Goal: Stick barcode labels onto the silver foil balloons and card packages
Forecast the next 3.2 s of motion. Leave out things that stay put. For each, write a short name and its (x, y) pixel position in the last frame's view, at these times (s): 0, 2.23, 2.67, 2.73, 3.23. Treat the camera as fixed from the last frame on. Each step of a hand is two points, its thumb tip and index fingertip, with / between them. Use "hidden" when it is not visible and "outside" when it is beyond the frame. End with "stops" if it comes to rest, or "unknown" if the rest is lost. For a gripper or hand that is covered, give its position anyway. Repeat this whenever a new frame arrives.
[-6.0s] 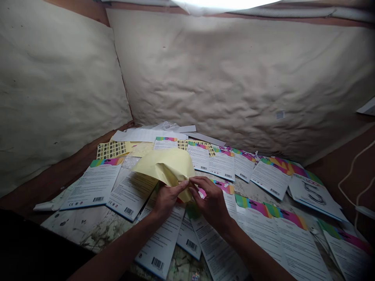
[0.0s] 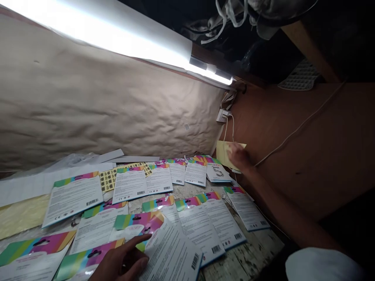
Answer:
stack of rainbow-topped card packages: hidden (176, 253) (120, 228) (129, 225) (135, 228)
rainbow-topped card package: (223, 220) (223, 220) (214, 219) (212, 219) (244, 208)
right hand: (226, 153)/(225, 146) outside/(184, 239) (219, 223)/(225, 203) (218, 225)/(225, 203) (248, 206)/(250, 203)

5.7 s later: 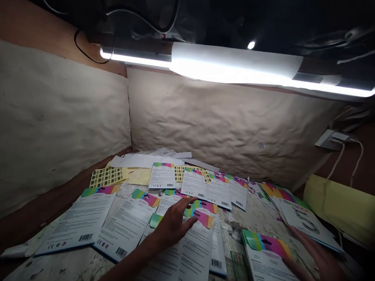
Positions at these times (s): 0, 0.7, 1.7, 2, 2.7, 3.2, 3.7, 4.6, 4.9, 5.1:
long white paper strip: (202, 165) (184, 157) (177, 182) (170, 209) stops
long white label sheet: (139, 161) (139, 161) (139, 161) (139, 161) (134, 142) (188, 187) (163, 190) (167, 191) (169, 194) (170, 195)
left hand: (195, 218)/(198, 198) (189, 222)/(196, 211) (191, 227)/(195, 214) (174, 202)/(175, 199) (159, 184)/(161, 174) (152, 175)/(148, 166) (156, 177)/(160, 179) (161, 180)/(162, 181) (162, 183)/(164, 182) (163, 184)/(165, 183)

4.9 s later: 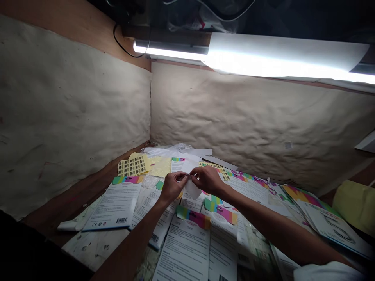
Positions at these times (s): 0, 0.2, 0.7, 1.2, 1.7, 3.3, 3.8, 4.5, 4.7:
stack of rainbow-topped card packages: (286, 265) (286, 265) (286, 265) (286, 265) (286, 265) (341, 275) (343, 276) (321, 253) (315, 248)
long white paper strip: (225, 202) (225, 202) (225, 202) (225, 202) (269, 215) outside outside hidden outside
long white label sheet: (192, 188) (192, 189) (171, 161) (163, 170) stops
small white sticker: hidden hidden (197, 162) (195, 192) (218, 200) (272, 237) (278, 247) (261, 227) (259, 225)
left hand: (189, 176)/(190, 176) (190, 178)/(191, 177) (162, 164)/(157, 155) (204, 203)/(203, 204) (240, 221)/(235, 208) (320, 274)/(286, 230) outside/(310, 255) (306, 265)/(289, 242) (302, 252)/(284, 231)
right hand: (192, 176)/(190, 176) (193, 177)/(190, 178) (200, 163)/(197, 165) (209, 204)/(203, 197) (261, 216)/(255, 203) outside/(346, 278) outside/(328, 276) outside/(324, 256) (343, 269)/(329, 252)

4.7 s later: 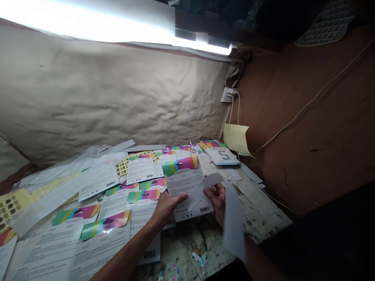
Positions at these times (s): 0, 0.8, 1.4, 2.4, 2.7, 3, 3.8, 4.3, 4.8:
stack of rainbow-topped card packages: (187, 187) (186, 190) (183, 185) (195, 191) (196, 193) (197, 191) (194, 190) stops
long white paper strip: (230, 205) (242, 176) (188, 190) (193, 199) (194, 200) (193, 198) (190, 195) (194, 197) (195, 200)
small white sticker: (166, 191) (159, 192) (156, 194) (170, 192) (171, 193) (170, 191) (167, 190) (167, 193) (168, 194)
left hand: (188, 193)/(185, 183) (182, 190)/(178, 183) (181, 192)/(173, 180) (188, 201)/(188, 194) (188, 202)/(190, 194) (189, 199)/(190, 191) (190, 197)/(188, 190) (189, 196)/(187, 187) (190, 199)/(189, 191)
right hand: (206, 188)/(205, 179) (204, 184)/(202, 182) (200, 193)/(202, 178) (202, 202)/(199, 187) (200, 203)/(198, 190) (199, 203)/(198, 190) (203, 194)/(205, 181) (207, 196)/(212, 183) (205, 207)/(212, 188)

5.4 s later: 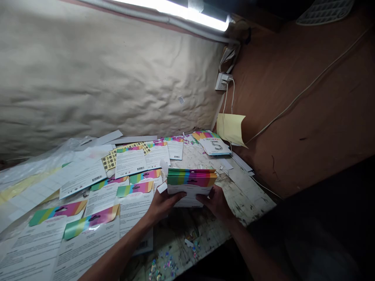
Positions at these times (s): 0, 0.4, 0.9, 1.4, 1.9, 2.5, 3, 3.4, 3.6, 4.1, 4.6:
stack of rainbow-topped card packages: (190, 187) (190, 186) (194, 181) (188, 184) (183, 185) (182, 184) (180, 184) stops
long white paper strip: (189, 194) (188, 193) (189, 185) (181, 182) (182, 181) (180, 182) stops
small white sticker: (162, 187) (162, 187) (148, 179) (151, 178) (155, 177) (153, 178) stops
left hand: (184, 193)/(183, 185) (184, 191)/(184, 184) (161, 172)/(162, 173) (169, 175)/(177, 177) (173, 176)/(176, 176) (173, 176)/(171, 179) (170, 175)/(170, 176) stops
right hand: (196, 199)/(195, 184) (191, 196)/(191, 184) (198, 186)/(199, 178) (195, 180)/(192, 175) (188, 182)/(187, 177) (185, 186)/(184, 179) (188, 182)/(184, 177) (185, 184)/(183, 177) stops

